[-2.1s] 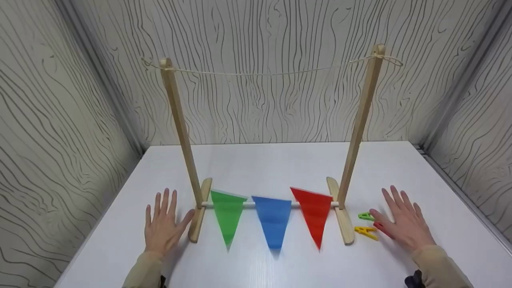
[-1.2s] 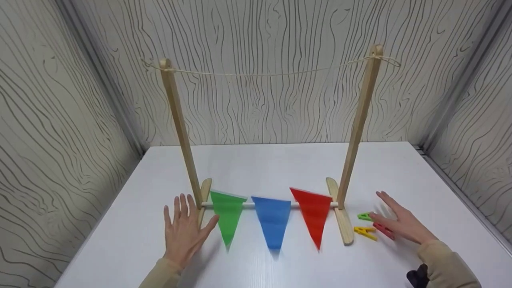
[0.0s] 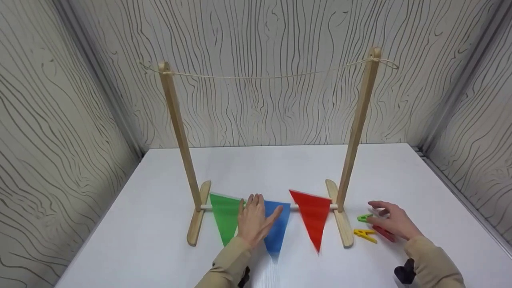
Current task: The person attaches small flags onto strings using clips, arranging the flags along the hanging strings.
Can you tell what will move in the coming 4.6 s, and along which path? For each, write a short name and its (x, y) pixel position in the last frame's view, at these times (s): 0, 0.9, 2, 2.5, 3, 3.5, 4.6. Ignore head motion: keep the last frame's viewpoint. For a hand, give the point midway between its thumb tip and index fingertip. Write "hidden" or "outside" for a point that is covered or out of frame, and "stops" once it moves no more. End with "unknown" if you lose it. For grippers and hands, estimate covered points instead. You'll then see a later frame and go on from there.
red triangular flag: (314, 214) (314, 214) (314, 214) (311, 207) (308, 202) (304, 204) (300, 184)
green clothespin: (365, 218) (365, 218) (365, 218) (365, 217) (364, 214) (363, 205) (362, 176)
left hand: (277, 209) (302, 207) (306, 209) (306, 203) (306, 200) (306, 195) (300, 175)
right hand: (373, 217) (374, 221) (373, 223) (373, 223) (370, 221) (366, 213) (373, 184)

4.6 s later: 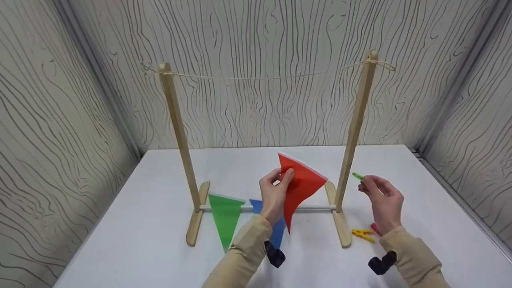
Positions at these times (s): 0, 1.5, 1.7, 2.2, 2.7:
red triangular flag: (298, 184) (293, 168) (293, 164) (305, 155) (308, 146)
green clothespin: (359, 177) (367, 146) (368, 140) (370, 116) (375, 97)
left hand: (298, 175) (293, 154) (295, 150) (303, 138) (305, 128)
right hand: (370, 184) (381, 148) (381, 141) (387, 118) (393, 98)

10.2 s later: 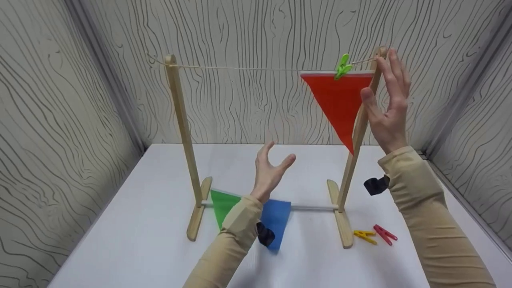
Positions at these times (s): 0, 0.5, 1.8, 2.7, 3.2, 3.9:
red clothespin: (385, 234) (385, 234) (385, 234) (381, 231) (374, 225) (365, 216)
left hand: (289, 156) (273, 188) (268, 214) (269, 218) stops
right hand: (376, 82) (370, 127) (378, 203) (384, 231) (379, 226) (374, 220)

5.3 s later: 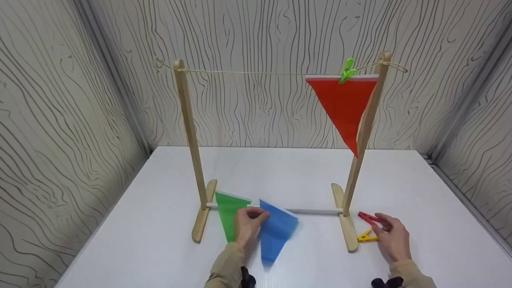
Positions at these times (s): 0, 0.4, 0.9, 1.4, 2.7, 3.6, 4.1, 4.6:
blue triangular flag: (275, 229) (270, 231) (269, 231) (267, 230) (262, 217) (263, 204) (265, 197) (266, 186)
red clothespin: (370, 219) (371, 218) (372, 217) (373, 214) (370, 200) (369, 190) (368, 184) (359, 173)
left hand: (273, 220) (273, 218) (268, 213) (269, 213) (266, 206) (263, 190) (262, 183) (261, 174)
right hand: (381, 227) (382, 226) (382, 226) (381, 223) (383, 208) (385, 197) (384, 192) (376, 181)

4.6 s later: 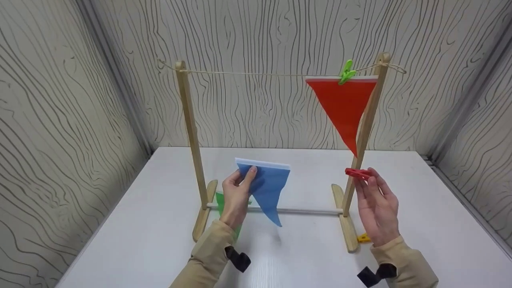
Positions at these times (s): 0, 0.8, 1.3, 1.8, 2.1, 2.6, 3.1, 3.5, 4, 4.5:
blue triangular flag: (266, 186) (268, 171) (270, 162) (268, 150) (268, 142) (270, 133) (275, 126) (277, 119) (278, 113) (280, 110)
red clothespin: (358, 174) (340, 148) (328, 127) (320, 108) (314, 96) (307, 88) (300, 76) (293, 69) (288, 66) (284, 70)
left hand: (261, 174) (261, 160) (262, 149) (259, 137) (259, 129) (261, 119) (264, 111) (267, 103) (268, 96) (268, 94)
right hand: (376, 181) (358, 155) (346, 133) (337, 112) (330, 99) (322, 89) (313, 77) (305, 68) (297, 62) (292, 65)

